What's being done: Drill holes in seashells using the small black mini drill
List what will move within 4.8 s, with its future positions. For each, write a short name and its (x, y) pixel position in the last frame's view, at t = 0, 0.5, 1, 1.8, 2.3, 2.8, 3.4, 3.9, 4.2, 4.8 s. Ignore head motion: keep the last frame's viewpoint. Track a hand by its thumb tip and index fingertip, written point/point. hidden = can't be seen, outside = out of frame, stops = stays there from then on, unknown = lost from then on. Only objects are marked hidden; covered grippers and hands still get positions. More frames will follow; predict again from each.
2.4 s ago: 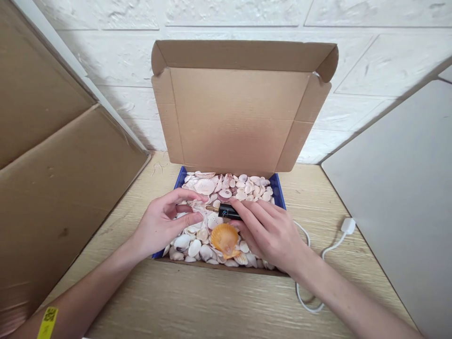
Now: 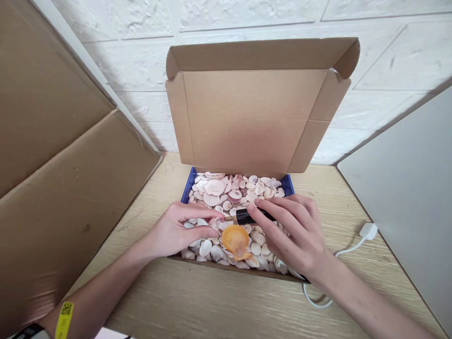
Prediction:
small black mini drill: (249, 217) (249, 216) (247, 219) (240, 222) (242, 215) (246, 210) stops
small pink and white seashell: (216, 221) (215, 221) (215, 226) (217, 221) (212, 211) (208, 203) (211, 206) (214, 216) stops
left hand: (219, 231)/(226, 218) (220, 232)/(224, 217) (221, 238)/(227, 219) (223, 233)/(228, 212) (217, 218)/(222, 204) (213, 208)/(216, 196) (215, 211)/(218, 200) (220, 225)/(223, 208) stops
right hand: (266, 222)/(250, 211) (252, 222)/(246, 204) (262, 223)/(246, 210) (239, 232)/(238, 211) (243, 224)/(241, 204) (247, 219)/(247, 201) (248, 218)/(247, 201) (253, 215)/(250, 198) (250, 216)/(246, 194) (248, 217)/(249, 204)

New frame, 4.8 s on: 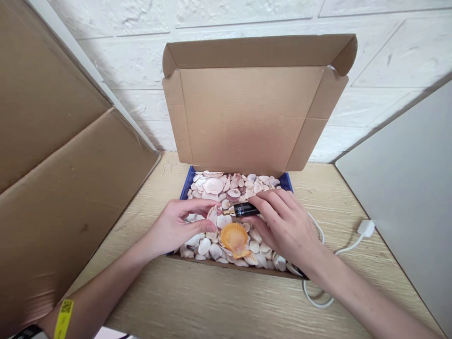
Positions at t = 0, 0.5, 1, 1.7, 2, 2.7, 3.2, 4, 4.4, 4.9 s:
small black mini drill: (246, 209) (245, 213) (242, 211) (242, 211) (243, 211) (243, 215) (246, 209) (245, 216) (239, 221) (238, 220)
small pink and white seashell: (213, 214) (212, 212) (208, 206) (209, 206) (209, 207) (212, 213) (212, 209) (214, 223) (216, 222) (217, 220)
left hand: (218, 222)/(222, 206) (217, 221)/(219, 207) (214, 212)/(212, 197) (212, 210)/(214, 200) (213, 212)/(215, 199) (215, 219)/(223, 206) (213, 217)/(221, 198) (216, 232)/(223, 215) (220, 232)/(228, 216) (220, 229)/(226, 212)
right hand: (246, 215)/(247, 202) (242, 217)/(247, 206) (242, 218)/(243, 204) (242, 220)/(243, 205) (244, 220)/(244, 203) (244, 222)/(242, 205) (246, 217)/(245, 201) (251, 220)/(242, 204) (241, 228)/(241, 210) (238, 228)/(238, 208)

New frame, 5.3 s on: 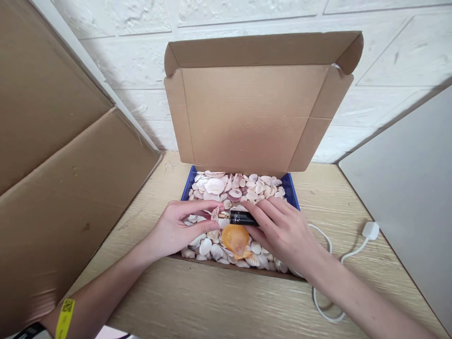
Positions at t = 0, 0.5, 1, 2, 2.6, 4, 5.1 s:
small black mini drill: (242, 218) (245, 216) (246, 211) (248, 207) (248, 212) (239, 221) (239, 218)
small pink and white seashell: (215, 216) (209, 200) (206, 198) (212, 207) (213, 213) (216, 221) (215, 215)
left hand: (219, 223)/(224, 208) (212, 207)/(214, 191) (210, 202)/(214, 193) (216, 214)/(218, 200) (218, 220)/(222, 207) (221, 230)/(226, 218) (218, 222)/(224, 207)
right hand: (246, 221)/(246, 206) (243, 222)/(250, 211) (243, 219)/(248, 204) (255, 212)/(249, 196) (250, 217)/(248, 201) (250, 225)/(243, 214) (241, 225)/(238, 206)

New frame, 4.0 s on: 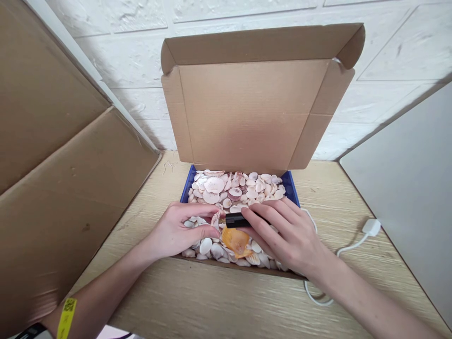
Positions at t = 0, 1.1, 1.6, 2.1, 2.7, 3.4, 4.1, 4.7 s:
small black mini drill: (239, 220) (238, 217) (240, 217) (240, 215) (244, 211) (243, 210) (246, 212) (244, 216)
small pink and white seashell: (215, 220) (214, 215) (214, 217) (213, 216) (209, 203) (209, 204) (213, 214) (215, 218)
left hand: (221, 229)/(225, 217) (218, 221)/(223, 206) (218, 224)/(222, 211) (216, 220)/(223, 207) (214, 207)/(216, 197) (210, 208)/(217, 199) (215, 219)/(223, 212) (218, 225)/(223, 213)
right hand: (250, 224)/(243, 213) (241, 224)/(238, 205) (243, 225)/(240, 206) (244, 223)/(239, 204) (248, 218)/(243, 200) (248, 217)/(242, 199) (255, 217)/(246, 201) (262, 223)/(248, 212)

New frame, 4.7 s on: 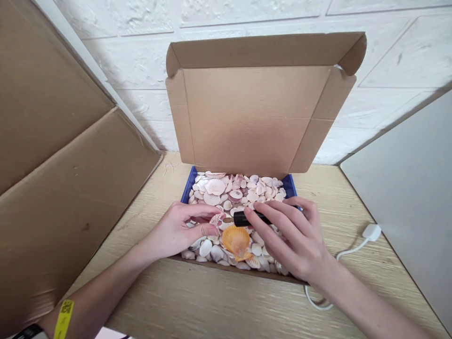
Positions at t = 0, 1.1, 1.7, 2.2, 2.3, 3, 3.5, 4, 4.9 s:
small black mini drill: (245, 218) (239, 219) (248, 209) (248, 209) (248, 210) (247, 212) (247, 213) (244, 223) (239, 224)
small pink and white seashell: (216, 219) (217, 219) (210, 204) (213, 206) (214, 207) (214, 214) (215, 219) (215, 217) (216, 223)
left hand: (219, 227)/(224, 215) (219, 225)/(224, 213) (216, 208)/(219, 199) (216, 211)/(221, 200) (216, 213)/(221, 201) (216, 221)/(222, 210) (218, 228)/(221, 213) (219, 227)/(221, 214) (220, 232)/(224, 218)
right hand: (263, 226)/(250, 214) (242, 228)/(240, 208) (253, 216)/(248, 199) (253, 218)/(249, 199) (257, 218)/(251, 202) (251, 220)/(251, 203) (250, 219)/(249, 201) (240, 233)/(241, 204) (242, 233)/(241, 217)

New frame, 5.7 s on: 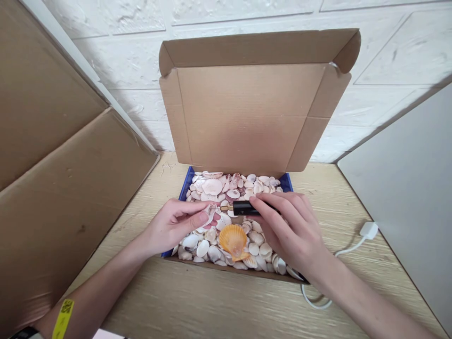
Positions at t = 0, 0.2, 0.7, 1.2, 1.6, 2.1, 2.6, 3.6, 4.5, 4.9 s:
small black mini drill: (246, 208) (244, 211) (242, 214) (241, 217) (242, 215) (241, 215) (240, 218) (239, 213) (239, 216) (239, 221)
left hand: (210, 215)/(221, 207) (209, 218)/(222, 213) (209, 218)/(222, 214) (209, 217)/(220, 208) (211, 217)/(222, 208) (212, 223)/(223, 217) (211, 219)/(222, 214) (211, 217)/(221, 208) stops
right hand: (258, 215)/(250, 203) (255, 219)/(248, 205) (249, 221)/(244, 204) (243, 224)/(244, 206) (250, 222)/(246, 208) (252, 220)/(246, 206) (243, 224)/(240, 204) (250, 219)/(247, 208) (251, 220)/(243, 208) (241, 229)/(243, 219)

